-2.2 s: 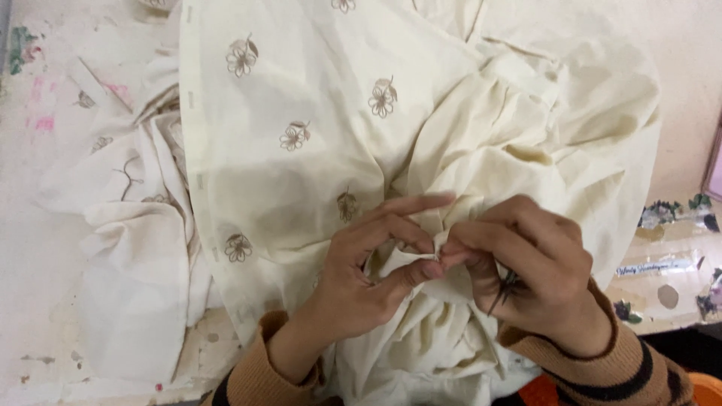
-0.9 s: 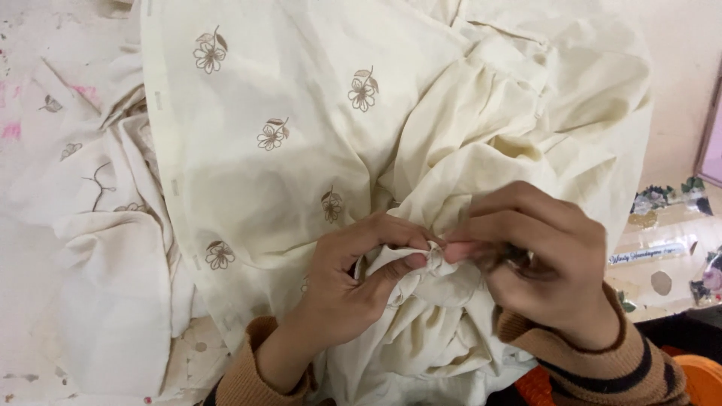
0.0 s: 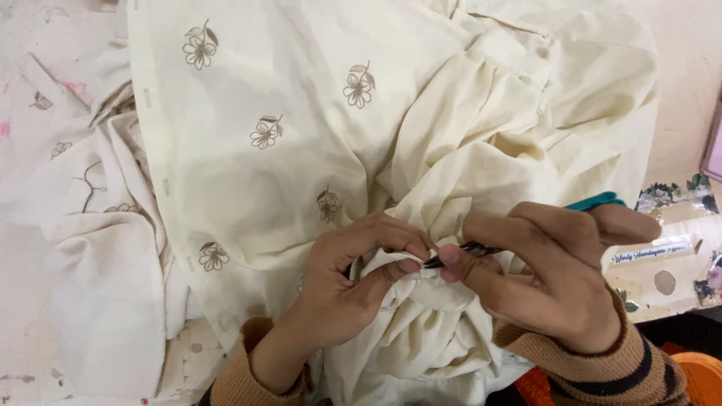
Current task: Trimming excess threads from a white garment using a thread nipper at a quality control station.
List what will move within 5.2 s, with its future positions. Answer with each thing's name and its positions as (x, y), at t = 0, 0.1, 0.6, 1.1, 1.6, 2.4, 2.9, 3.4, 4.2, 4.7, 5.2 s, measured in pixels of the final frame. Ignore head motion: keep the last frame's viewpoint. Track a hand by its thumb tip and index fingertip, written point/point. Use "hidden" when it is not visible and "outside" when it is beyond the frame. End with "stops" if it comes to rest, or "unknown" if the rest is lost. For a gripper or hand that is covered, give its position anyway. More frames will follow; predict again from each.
cream embroidered garment: (417, 180) (421, 181) (416, 183) (416, 185) (417, 186) (409, 180) (403, 178) (398, 180) (418, 191) (422, 211) (425, 213)
teal-handled thread nipper: (513, 235) (516, 233) (515, 233) (487, 291) (499, 256) (520, 334) (551, 252) (583, 310) (564, 205) (531, 233) (538, 273)
left hand: (422, 259)/(427, 258) (422, 258)/(427, 259) (422, 260)/(427, 259) (420, 260)/(427, 244) (423, 258)/(410, 243) (428, 276)/(413, 252) (426, 266)/(408, 245) (422, 263)/(404, 241) (360, 208)/(356, 234) (370, 226)/(389, 190) (381, 223)/(393, 200)
right hand: (458, 232)/(480, 274) (462, 231)/(468, 261) (456, 232)/(479, 277) (426, 304)/(452, 249) (464, 248)/(440, 233) (459, 373)/(461, 303) (462, 247)/(460, 255) (487, 354)/(521, 260) (502, 181)/(504, 193) (463, 212)/(450, 200) (448, 280)/(469, 215)

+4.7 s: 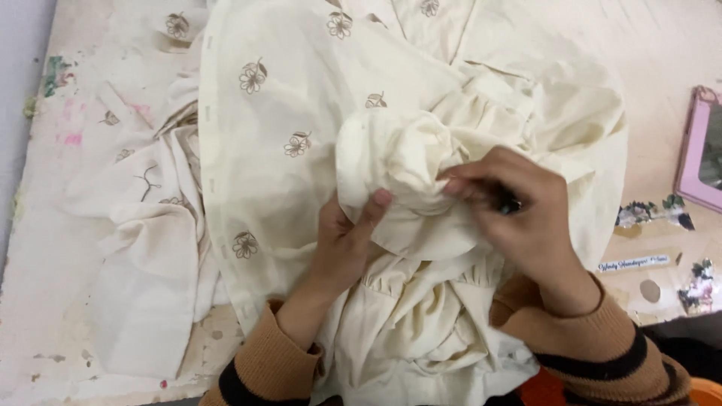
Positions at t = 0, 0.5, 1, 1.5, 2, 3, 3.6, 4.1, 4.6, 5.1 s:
cream embroidered garment: (423, 186) (425, 189) (413, 203) (397, 187) (402, 162) (399, 163) (420, 162) (425, 162) (427, 162) (436, 159)
teal-handled thread nipper: (505, 201) (508, 224) (509, 238) (468, 187) (557, 153) (497, 206) (463, 229) (530, 204) (673, 142) (531, 215)
left hand: (383, 192)/(398, 174) (392, 193)/(401, 180) (379, 197)/(386, 177) (293, 165)/(300, 160) (299, 168)/(322, 136) (333, 178)/(337, 167) (417, 236)/(434, 183) (407, 215)/(409, 228) (403, 208)/(411, 198) (419, 225)/(416, 209)
right hand: (455, 189)/(444, 175) (442, 234)/(457, 182) (450, 232)/(463, 221) (437, 179)/(426, 185) (533, 122)/(522, 137) (453, 208)/(439, 190) (409, 231)/(438, 238) (481, 200)/(470, 186) (693, 93)/(660, 107) (460, 221)/(462, 227)

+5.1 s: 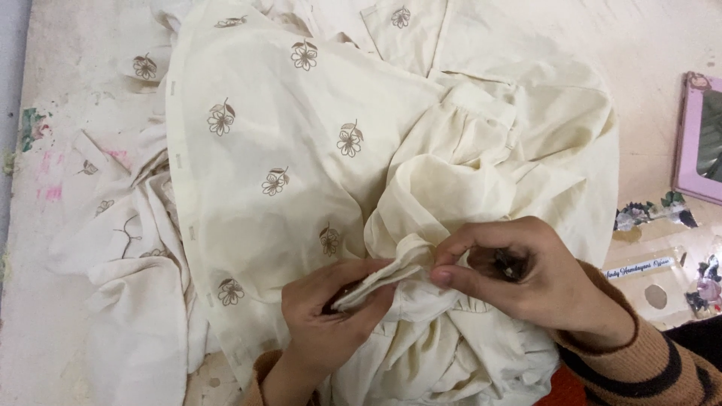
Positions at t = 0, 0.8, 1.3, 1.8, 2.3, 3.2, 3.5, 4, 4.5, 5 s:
cream embroidered garment: (404, 209) (391, 204) (391, 197) (399, 207) (402, 198) (416, 199) (414, 201) (410, 197) (424, 217) (432, 302)
teal-handled thread nipper: (508, 265) (640, 153) (470, 312) (417, 305) (442, 241) (442, 244) (429, 234) (431, 245) (468, 305) outside
left hand: (395, 280)/(388, 265) (394, 282)/(368, 266) (343, 229)/(352, 229) (354, 248)/(344, 231) (376, 249)/(369, 225) (371, 238)/(352, 216) (387, 255)/(360, 232) (381, 262)/(365, 255) (375, 277)/(350, 301) (239, 290)/(157, 296)
right hand: (435, 275)/(438, 280) (616, 96)/(624, 130) (442, 313)/(411, 286) (411, 292)/(369, 280) (389, 236)/(392, 226) (388, 241)/(381, 229) (374, 241)/(373, 228) (385, 253)/(387, 247) (442, 278)/(413, 284) outside/(668, 246)

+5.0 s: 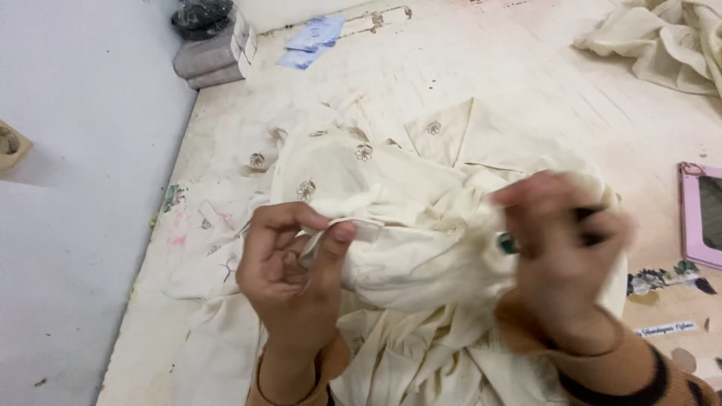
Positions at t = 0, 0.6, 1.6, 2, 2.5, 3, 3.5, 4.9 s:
cream embroidered garment: (417, 237) (432, 256) (396, 224) (389, 224) (368, 221) (365, 232) stops
teal-handled thread nipper: (564, 231) (569, 186) (568, 186) (474, 256) (424, 282) (426, 282) (432, 271) (436, 305)
left hand: (346, 225)/(320, 223) (173, 205)/(151, 228) (271, 224)/(261, 205) (398, 278)/(419, 273) (371, 283)/(397, 281) (388, 308)/(392, 321) (388, 308)/(399, 293) (388, 299)/(396, 295)
right hand: (545, 192)/(528, 226) (518, 172)/(515, 160) (546, 186)/(540, 159) (454, 273)/(449, 248) (400, 279)/(393, 272) (426, 290)/(415, 264) (416, 289)/(406, 274) (403, 298)/(410, 284)

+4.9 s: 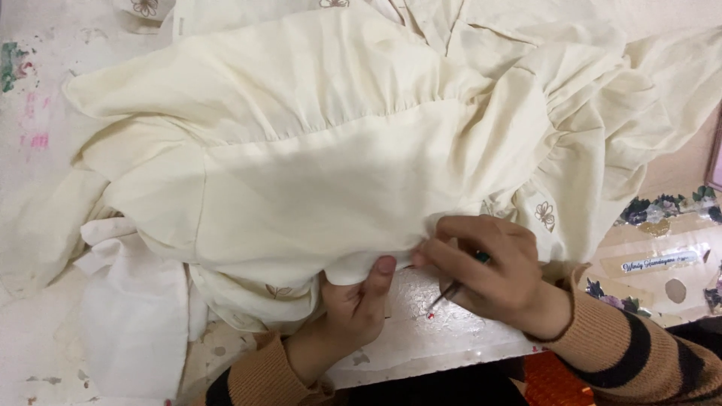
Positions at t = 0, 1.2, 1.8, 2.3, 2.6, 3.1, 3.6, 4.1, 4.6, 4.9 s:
cream embroidered garment: (355, 158) (359, 157) (355, 159) (353, 160) (352, 159) (352, 157) (351, 167) (419, 244) (427, 209) (388, 170)
teal-handled thread nipper: (465, 276) (494, 276) (469, 228) (485, 239) (505, 278) (489, 272) (480, 252) (504, 261) (488, 243) (460, 190)
left hand: (391, 264)/(400, 253) (352, 244)/(390, 232) (343, 245)/(373, 240) (340, 246)/(363, 225) (339, 246)/(346, 222) (410, 260)/(401, 250) (341, 234)/(352, 237) (427, 320)/(428, 318) (438, 265)/(441, 246) (407, 230)/(427, 201)
right hand: (412, 261)/(425, 243) (440, 276)/(433, 270) (474, 223)/(445, 224) (453, 255)/(445, 243) (447, 281)/(455, 248) (440, 249)/(443, 237) (439, 247)/(431, 238) (458, 259)/(454, 249) (437, 237)/(447, 236) (415, 170)/(420, 174)

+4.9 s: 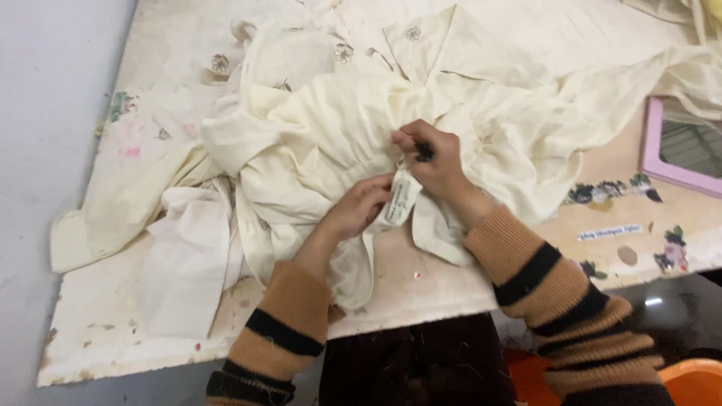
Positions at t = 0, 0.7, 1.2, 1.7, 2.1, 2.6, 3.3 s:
cream embroidered garment: (378, 147) (380, 111) (377, 112) (375, 103) (368, 108) (364, 104) (356, 109)
teal-handled thread nipper: (423, 150) (432, 169) (426, 165) (431, 156) (412, 171) (424, 161) (427, 150)
left hand: (396, 197)/(410, 178) (371, 156)/(378, 154) (367, 150)/(371, 156) (365, 150)/(378, 156) (365, 153)/(375, 158) (373, 154)/(379, 159) (363, 158)/(378, 164)
right hand: (393, 138)/(396, 141) (400, 145)/(403, 153) (390, 149)/(388, 153) (390, 144)/(390, 138) (382, 157)/(379, 147) (387, 162)/(385, 161) (406, 161)/(403, 161)

